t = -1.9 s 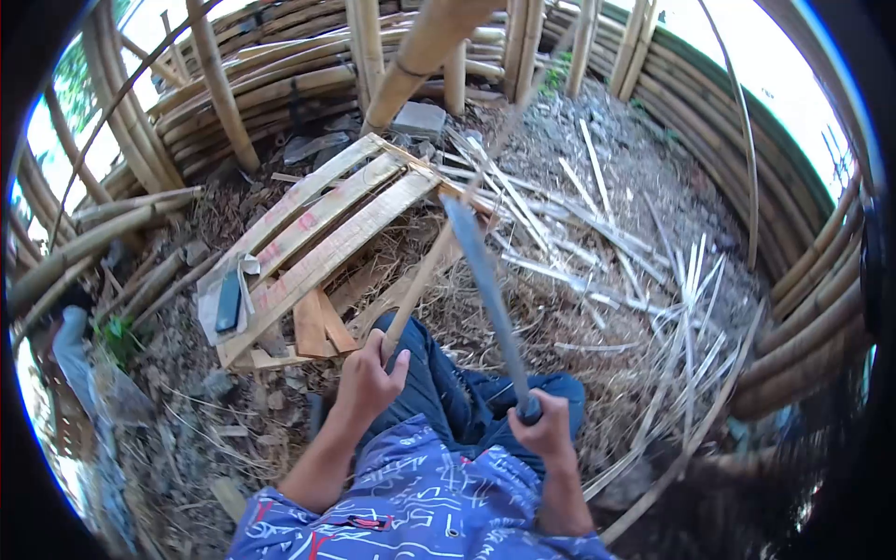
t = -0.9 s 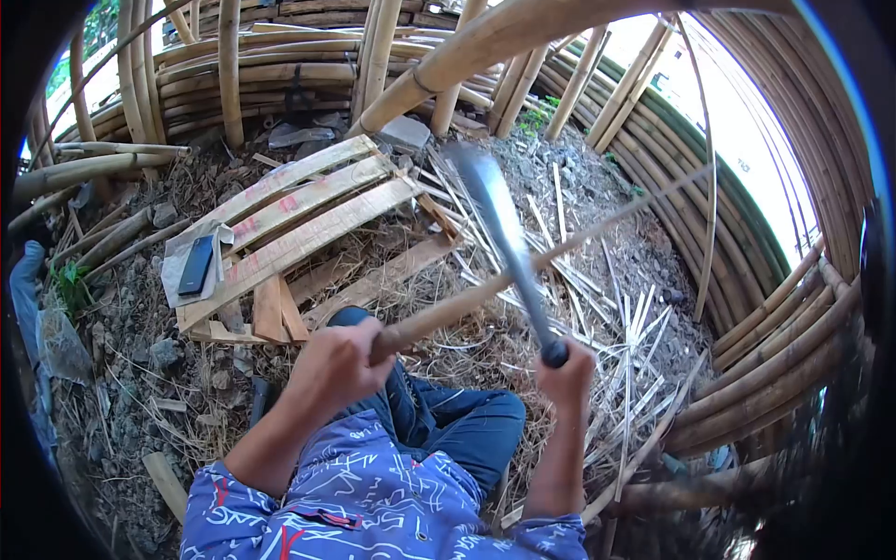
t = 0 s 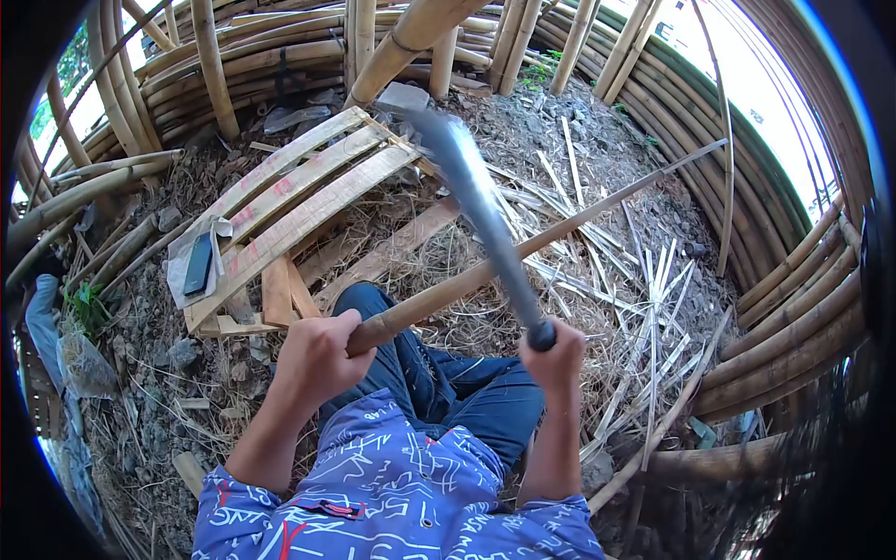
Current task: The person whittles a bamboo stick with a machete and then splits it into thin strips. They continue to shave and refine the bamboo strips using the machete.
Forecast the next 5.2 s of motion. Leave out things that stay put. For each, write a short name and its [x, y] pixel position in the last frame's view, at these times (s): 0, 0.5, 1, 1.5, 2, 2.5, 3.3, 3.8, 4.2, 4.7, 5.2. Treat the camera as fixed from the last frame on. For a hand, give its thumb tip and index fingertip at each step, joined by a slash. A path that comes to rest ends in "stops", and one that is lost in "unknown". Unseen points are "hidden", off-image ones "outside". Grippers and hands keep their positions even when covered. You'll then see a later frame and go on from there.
machete: [490, 224] [511, 236] [502, 233] [430, 253] [608, 235] [419, 264] [397, 288] [382, 305] [404, 300] [486, 288] [464, 296]
long bamboo stick: [532, 245] [525, 253] [520, 248] [526, 253] [520, 257] [537, 249] [530, 276] [546, 290] [536, 302] [476, 313] [508, 288]
left hand: [371, 341]/[352, 336] [353, 345]/[335, 338] [348, 346]/[328, 340] [362, 347]/[344, 339] [344, 355]/[326, 350] [380, 350]/[363, 346] [419, 435]/[424, 417] [429, 408]/[422, 403] [402, 378]/[397, 378] [382, 366]/[376, 364] [378, 363]/[364, 355]
right hand: [523, 334]/[535, 332] [532, 338]/[543, 337] [525, 337]/[537, 338] [478, 350]/[491, 350] [558, 322]/[561, 327] [452, 376]/[462, 369] [447, 395]/[452, 383] [435, 397]/[442, 385] [450, 390]/[458, 383] [512, 370]/[516, 366] [496, 380]/[505, 379]

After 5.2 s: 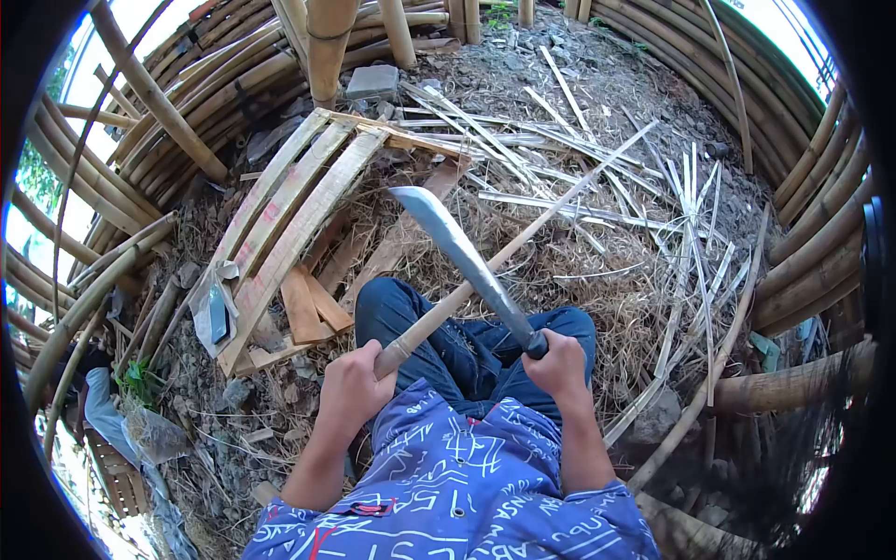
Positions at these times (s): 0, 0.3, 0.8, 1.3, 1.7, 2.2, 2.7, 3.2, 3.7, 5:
machete: [472, 266] [404, 300] [392, 295] [384, 299] [420, 264] [419, 277] [496, 235] [414, 278] [453, 262] [391, 306]
long bamboo stick: [511, 248] [535, 250] [527, 235] [528, 245] [534, 242] [541, 252] [534, 260] [524, 249] [513, 244] [482, 224]
left hand: [393, 363]/[378, 359] [406, 368]/[390, 362] [413, 372]/[390, 367] [408, 372]/[393, 365] [407, 375]/[393, 367] [410, 378]/[397, 371] [396, 386]/[383, 378] [391, 375]/[376, 369] [394, 370]/[377, 367] [374, 352]/[358, 345]
right hand: [527, 348]/[537, 345] [489, 367]/[498, 358] [477, 368]/[485, 360] [472, 367]/[482, 358] [499, 340]/[507, 333] [501, 346]/[511, 338] [531, 328]/[536, 323] [500, 345]/[508, 339] [499, 358]/[507, 354] [493, 355]/[502, 347]

